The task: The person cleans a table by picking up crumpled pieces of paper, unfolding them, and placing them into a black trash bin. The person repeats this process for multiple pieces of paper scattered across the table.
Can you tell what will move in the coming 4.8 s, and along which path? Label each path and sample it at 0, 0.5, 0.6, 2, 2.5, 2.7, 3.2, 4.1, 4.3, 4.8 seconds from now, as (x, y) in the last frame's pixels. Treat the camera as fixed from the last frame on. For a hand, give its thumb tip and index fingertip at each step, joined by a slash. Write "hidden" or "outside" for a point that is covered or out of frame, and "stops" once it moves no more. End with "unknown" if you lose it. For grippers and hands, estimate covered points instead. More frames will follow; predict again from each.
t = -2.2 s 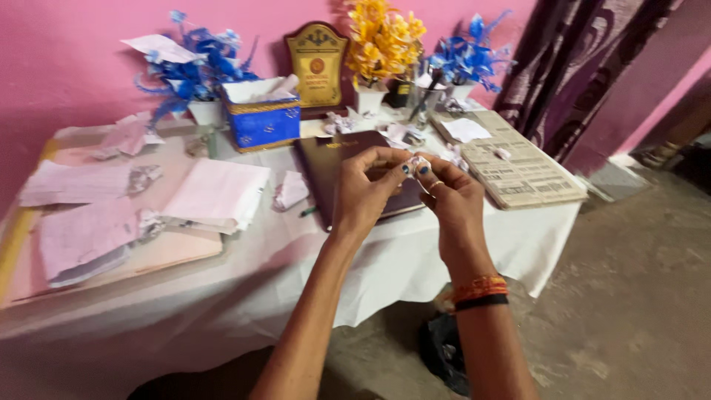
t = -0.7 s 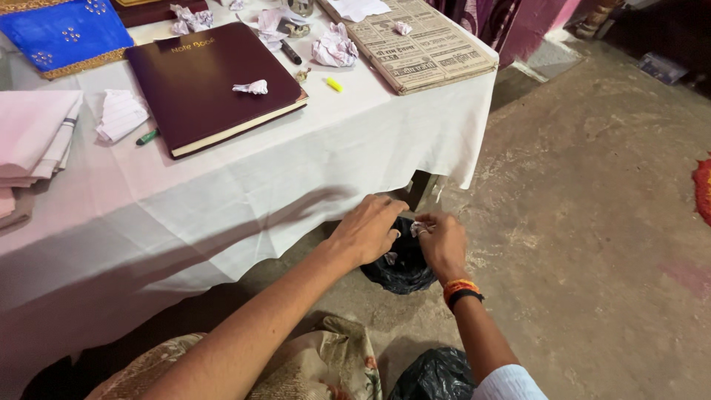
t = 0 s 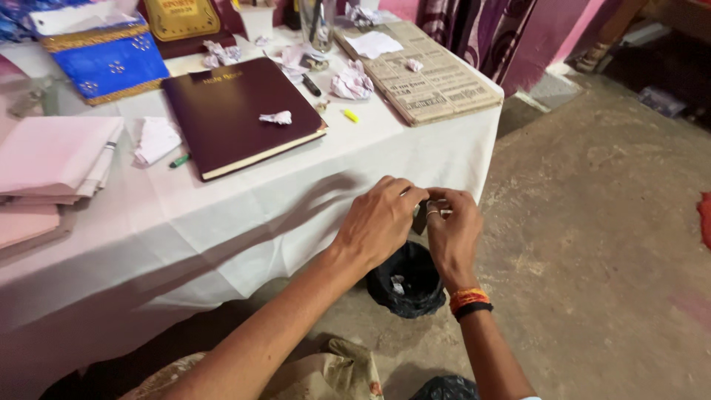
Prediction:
small crumpled paper scrap: (276, 117) (276, 117) (278, 116) (327, 96) (297, 96) (297, 95) (217, 92) (266, 106) (269, 113) (260, 124)
left hand: (405, 207)/(421, 194) (306, 102)/(318, 87) (279, 92)/(285, 74) (236, 94)/(228, 80) (248, 80)/(262, 76) (256, 84)/(263, 82) (171, 75)/(182, 77) (205, 100)/(217, 97) (209, 102)/(222, 98) (205, 119)/(206, 104)
right hand: (434, 206)/(431, 192) (365, 122)/(361, 104) (348, 116)/(342, 97) (311, 88)/(303, 81) (283, 88)/(273, 82) (278, 87)/(268, 83) (297, 90)/(298, 69) (266, 100)/(261, 96) (259, 110)/(257, 103) (265, 120)/(252, 113)

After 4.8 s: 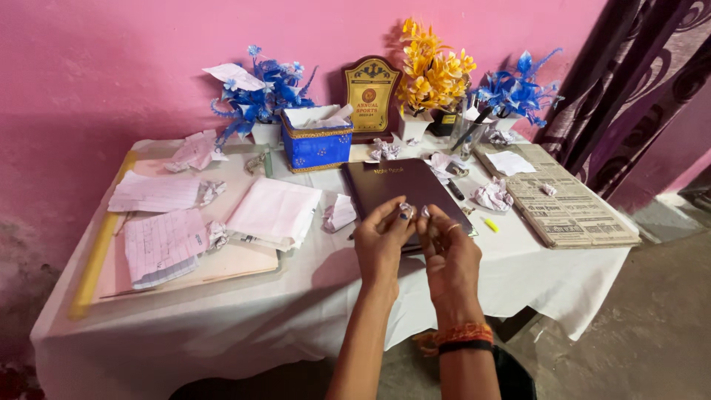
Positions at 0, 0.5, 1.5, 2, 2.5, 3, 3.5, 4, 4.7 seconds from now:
small crumpled paper scrap: (413, 210) (414, 205) (391, 211) (419, 230) (429, 215) (410, 212) (408, 198) (398, 202) (397, 209)
left hand: (407, 211)/(404, 199) (408, 207)/(409, 201) (388, 214)/(389, 201) (414, 227)/(413, 222) (419, 211)/(423, 206) (396, 202)/(401, 210) (400, 200)/(402, 191) (381, 200)/(388, 200) (387, 203)/(380, 191)
right hand: (446, 219)/(431, 209) (435, 213)/(430, 198) (444, 211)/(440, 200) (436, 226)/(427, 219) (443, 217)/(434, 216) (426, 209)/(420, 212) (413, 204)/(406, 209) (419, 205)/(412, 207) (420, 220)/(419, 195)

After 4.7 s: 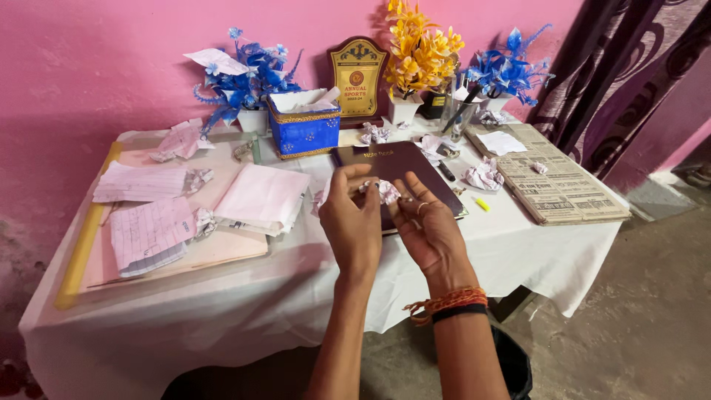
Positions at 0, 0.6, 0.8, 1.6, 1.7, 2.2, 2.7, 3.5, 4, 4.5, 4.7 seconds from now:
small crumpled paper scrap: (384, 191) (379, 181) (382, 182) (363, 180) (358, 176) (361, 171) (367, 181) (354, 185) (388, 182) (416, 186) (462, 223)
left hand: (373, 184)/(366, 173) (375, 183)/(368, 161) (367, 179)/(367, 169) (362, 181)/(356, 181) (354, 182)/(349, 176) (355, 178)/(356, 172) (364, 181)/(364, 174) (357, 180)/(364, 166) (389, 186)/(389, 153) (421, 195)/(411, 188) (472, 236)/(476, 215)
right hand: (409, 202)/(408, 178) (386, 186)/(383, 176) (398, 185)/(392, 173) (424, 182)/(431, 202) (424, 189)/(430, 202) (423, 176)/(412, 172) (400, 171)/(389, 166) (414, 179)/(404, 168) (400, 175)/(388, 173) (426, 191)/(419, 189) (480, 229)/(470, 225)

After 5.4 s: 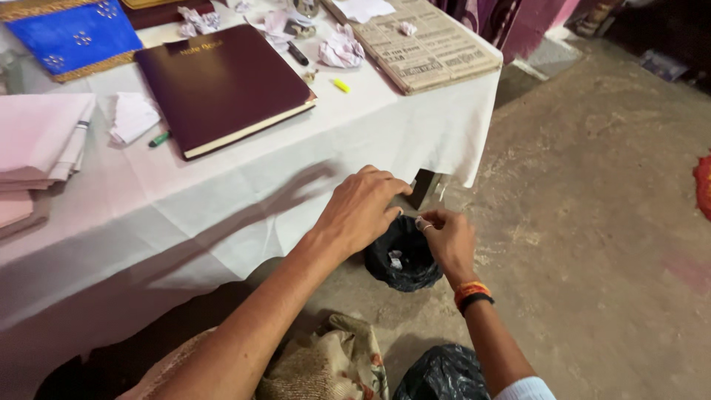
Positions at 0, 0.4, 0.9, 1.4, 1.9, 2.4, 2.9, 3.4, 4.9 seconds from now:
small crumpled paper scrap: (420, 221) (409, 234) (391, 257) (391, 257) hidden hidden hidden hidden hidden
loosely crumpled white lined paper: (133, 117) (133, 117) (133, 117) (133, 117) (133, 117) (133, 117) (127, 111) (130, 59) (139, 93)
left hand: (398, 213)/(406, 192) (394, 214)/(404, 189) (376, 134)/(381, 104) (195, 71)/(186, 44) (51, 76)/(35, 44) outside outside outside (43, 72)/(76, 56)
right hand: (421, 221)/(425, 216) (419, 226)/(423, 213) (428, 163)/(427, 150) (311, 103)/(304, 82) (228, 76)/(207, 38) (143, 76)/(114, 38) (97, 104)/(93, 74) (83, 39)/(89, 28) (113, 57)/(112, 34)

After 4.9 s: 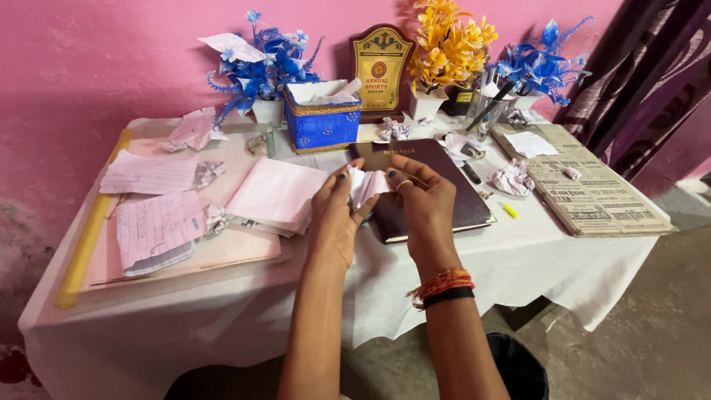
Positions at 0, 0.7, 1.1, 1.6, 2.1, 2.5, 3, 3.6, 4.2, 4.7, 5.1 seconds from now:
loosely crumpled white lined paper: (368, 184) (366, 162) (379, 163) (358, 169) (388, 171) (447, 172) (435, 178) (370, 175) (375, 175) (397, 185) (391, 191)
left hand: (345, 170)/(361, 162) (353, 169)/(360, 180) (360, 172)/(373, 175) (358, 179)/(368, 168) (383, 183)/(395, 185) (366, 182)/(372, 166) (364, 171)/(364, 174) (365, 180)/(365, 171) (364, 179)/(357, 154) (354, 174)/(360, 163) (381, 185)/(380, 163)
right hand: (393, 172)/(392, 156) (399, 163)/(393, 158) (403, 175)/(390, 161) (445, 174)/(439, 169) (406, 177)/(400, 172) (445, 173)/(442, 177) (440, 185)/(437, 175) (441, 155)/(438, 174) (402, 160)/(398, 163) (407, 175)/(389, 169) (396, 176)/(385, 181)

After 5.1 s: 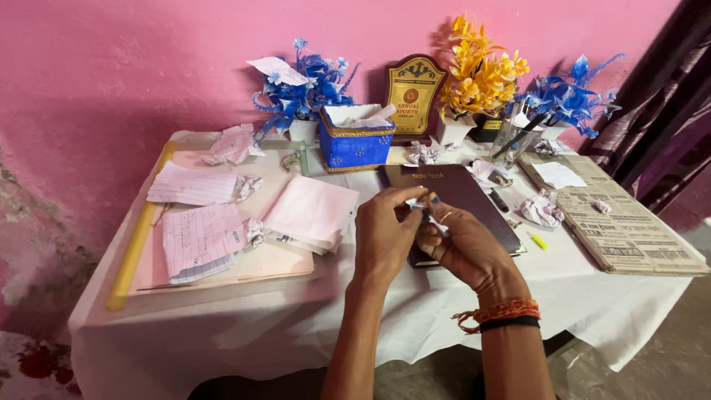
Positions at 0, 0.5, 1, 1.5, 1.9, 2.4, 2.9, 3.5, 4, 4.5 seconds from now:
loosely crumpled white lined paper: (427, 214) (423, 199) (504, 232) (626, 295) (630, 399) outside (592, 395) (574, 375) (593, 377) outside
left hand: (421, 209)/(421, 187) (415, 200)/(411, 181) (459, 195)/(464, 186) (516, 253)/(520, 250) (570, 380)/(573, 378) (550, 373)/(552, 361) (589, 380)/(582, 372) (563, 370)/(565, 364) (569, 376)/(565, 367) (562, 369)/(566, 367)
right hand: (434, 200)/(423, 205) (470, 188)/(445, 191) (515, 211)/(503, 210) (622, 292)/(610, 288) outside outside (610, 388)/(579, 369) (612, 396)/(592, 385) (606, 381)/(607, 374) (585, 387)/(589, 369)

